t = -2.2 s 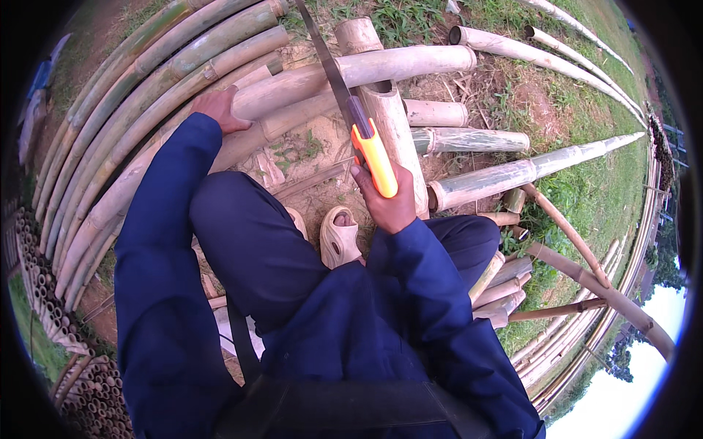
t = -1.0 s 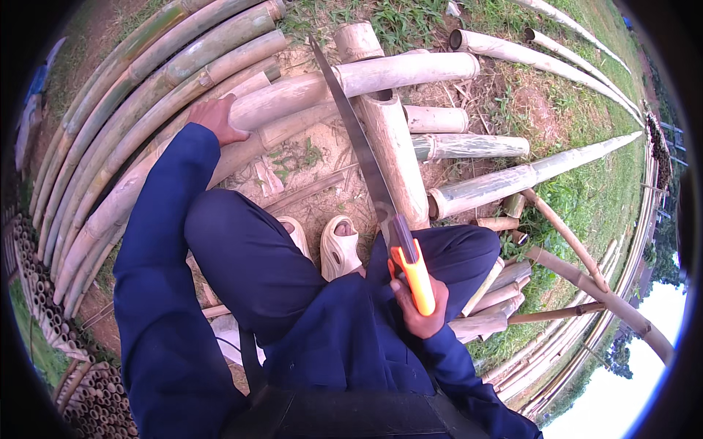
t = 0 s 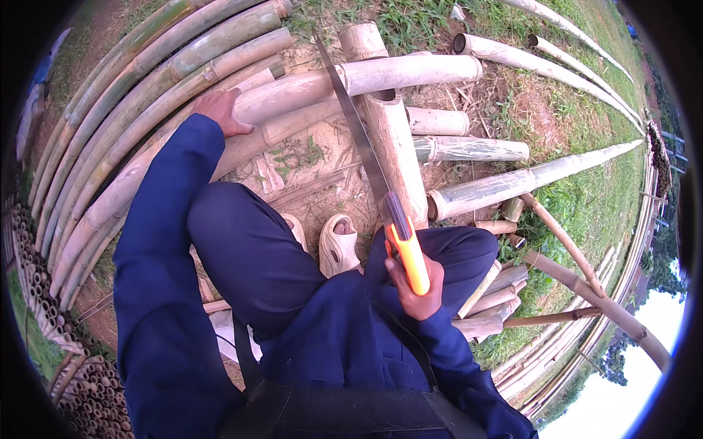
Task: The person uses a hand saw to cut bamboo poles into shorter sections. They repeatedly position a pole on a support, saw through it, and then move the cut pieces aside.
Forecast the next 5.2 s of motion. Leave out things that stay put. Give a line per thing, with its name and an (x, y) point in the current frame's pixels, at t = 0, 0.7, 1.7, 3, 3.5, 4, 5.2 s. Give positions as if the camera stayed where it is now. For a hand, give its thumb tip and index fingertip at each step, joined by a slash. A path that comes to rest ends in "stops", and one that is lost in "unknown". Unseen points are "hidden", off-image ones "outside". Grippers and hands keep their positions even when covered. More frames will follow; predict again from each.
hand saw with orange handle: (389, 200) (376, 156) (374, 159) (391, 203) (377, 177) (372, 156) (391, 225)
right hand: (388, 263)/(390, 252) (374, 213)/(378, 207) (372, 218)/(377, 219) (389, 261)/(391, 243) (378, 243)/(381, 230) (372, 222)/(376, 221) (392, 278)/(397, 254)

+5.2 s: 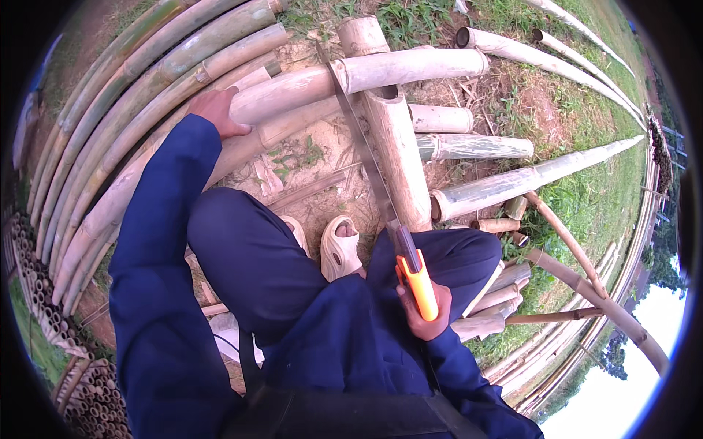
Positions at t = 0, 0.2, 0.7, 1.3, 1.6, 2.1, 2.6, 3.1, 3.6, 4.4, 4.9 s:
hand saw with orange handle: (395, 228) (353, 109) (357, 112) (370, 145) (379, 163) (383, 175) (379, 162) (392, 204) (389, 198) (366, 140) (372, 144)
long pale bamboo pole: (267, 98) (266, 96) (267, 94) (265, 94) (267, 94) (268, 94) (269, 94) (268, 93) (268, 94) (277, 92) (280, 89)
left hand: (246, 129)/(234, 90) (245, 128)/(234, 88) (245, 126)/(234, 88) (244, 125)/(233, 85) (244, 126)/(233, 88) (245, 125)/(233, 88) (245, 125)/(233, 88) (245, 125)/(232, 88) (245, 125)/(234, 86) (252, 125)/(244, 87) (256, 121)/(249, 86)
right hand: (396, 282)/(401, 258) (364, 180)/(367, 180) (363, 183)/(367, 182) (376, 215)/(379, 206) (378, 225)/(382, 213) (381, 234)/(385, 221) (380, 224)/(381, 214) (389, 253)/(392, 241) (383, 247)/(386, 229) (368, 208)/(373, 202) (368, 210)/(376, 204)

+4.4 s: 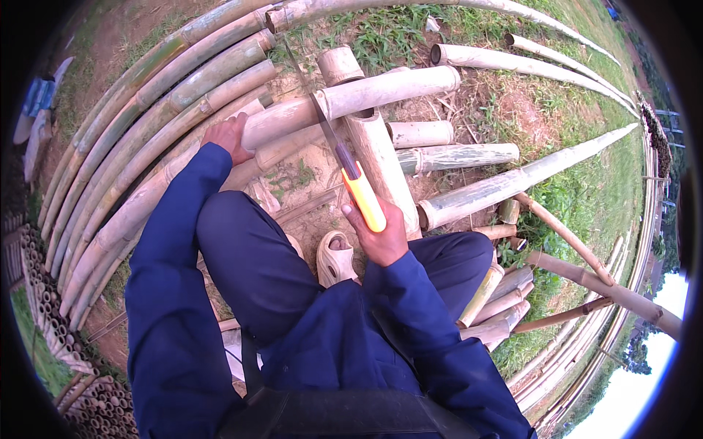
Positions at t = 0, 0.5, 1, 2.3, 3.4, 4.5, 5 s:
hand saw with orange handle: (343, 156) (348, 159) (344, 135) (375, 221) (353, 166) (336, 133) (336, 137)
right hand: (349, 216)/(355, 212) (349, 218)/(357, 214) (351, 196)/(358, 200) (380, 275)/(382, 264) (355, 222)/(358, 219) (340, 193)/(349, 199) (338, 193)/(344, 197)

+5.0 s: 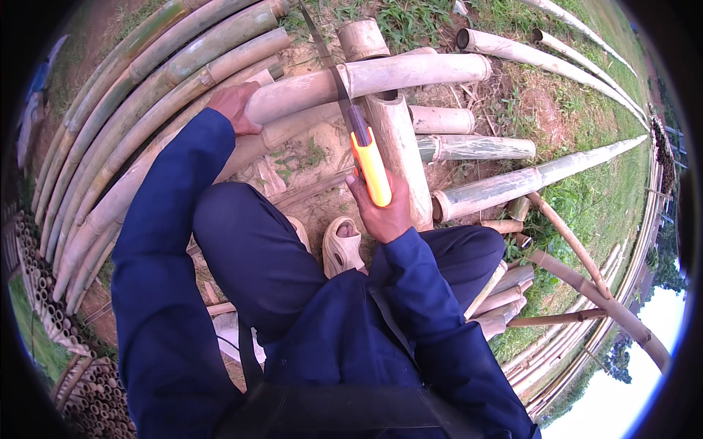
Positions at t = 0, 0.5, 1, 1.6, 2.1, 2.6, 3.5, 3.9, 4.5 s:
hand saw with orange handle: (357, 121) (367, 118) (391, 175) (405, 227) (399, 221) (386, 208) (390, 201) (413, 255) (382, 180)
long pale bamboo pole: (279, 98) (284, 108) (287, 109) (300, 155) (315, 139) stops
left hand: (259, 129)/(259, 93) (266, 137)/(267, 104) (268, 139)/(262, 105) (279, 193)/(268, 152) (316, 166)/(297, 127) (315, 170)/(301, 132) (312, 166)/(305, 134) (312, 166)/(306, 135) (308, 163)/(293, 133)
right hand: (356, 183)/(362, 188) (369, 187)/(379, 186) (388, 238)/(394, 228) (404, 282)/(409, 268) (399, 273)/(406, 262) (388, 266)/(394, 262) (396, 267)/(401, 262) (407, 295)/(412, 285) (382, 246)/(390, 240)

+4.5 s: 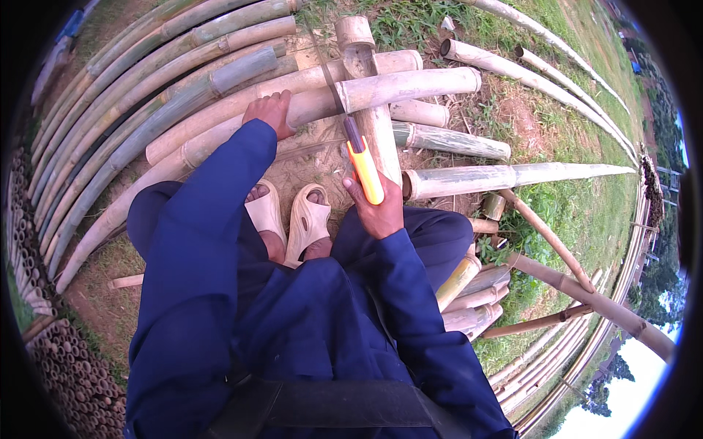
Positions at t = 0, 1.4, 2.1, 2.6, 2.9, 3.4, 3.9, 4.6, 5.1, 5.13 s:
hand saw with orange handle: (351, 130) (347, 126) (379, 198) (381, 211) (350, 128) (352, 141) (356, 146) (384, 206) (373, 177) (365, 160)
right hand: (346, 191)/(355, 190) (349, 190)/(358, 193) (375, 246)/(380, 233) (377, 257)/(382, 244) (352, 189)/(360, 189) (350, 198)/(357, 196) (356, 206)/(364, 202) (378, 251)/(386, 239) (370, 233)/(376, 221) (363, 216)/(369, 207)

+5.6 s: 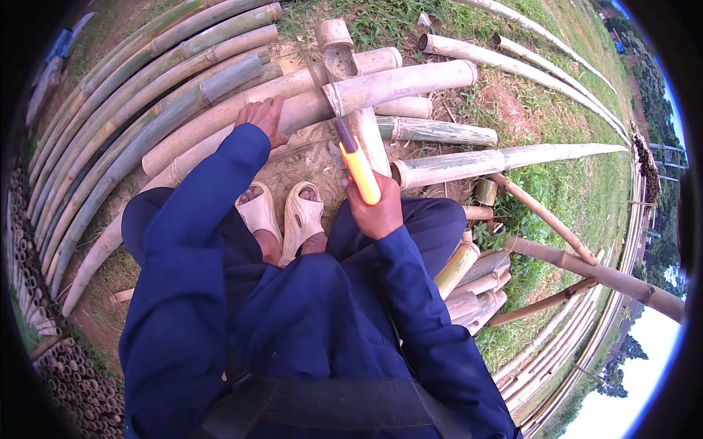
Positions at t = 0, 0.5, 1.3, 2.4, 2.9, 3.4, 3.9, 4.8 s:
hand saw with orange handle: (344, 134) (356, 157) (385, 188) (373, 190) (380, 192) (381, 195) (376, 180) (396, 193)
left hand: (281, 133)/(277, 100) (278, 125)/(273, 95) (290, 136)/(275, 111) (286, 146)/(273, 115) (286, 141)/(272, 109) (290, 148)/(276, 116) (290, 147)/(274, 110) (285, 140)/(272, 111)
right hand: (351, 193)/(357, 190) (361, 208)/(366, 204) (389, 236)/(395, 227) (374, 227)/(379, 221) (383, 233)/(386, 225) (384, 237)/(386, 224) (378, 223)/(382, 216) (404, 245)/(407, 228)

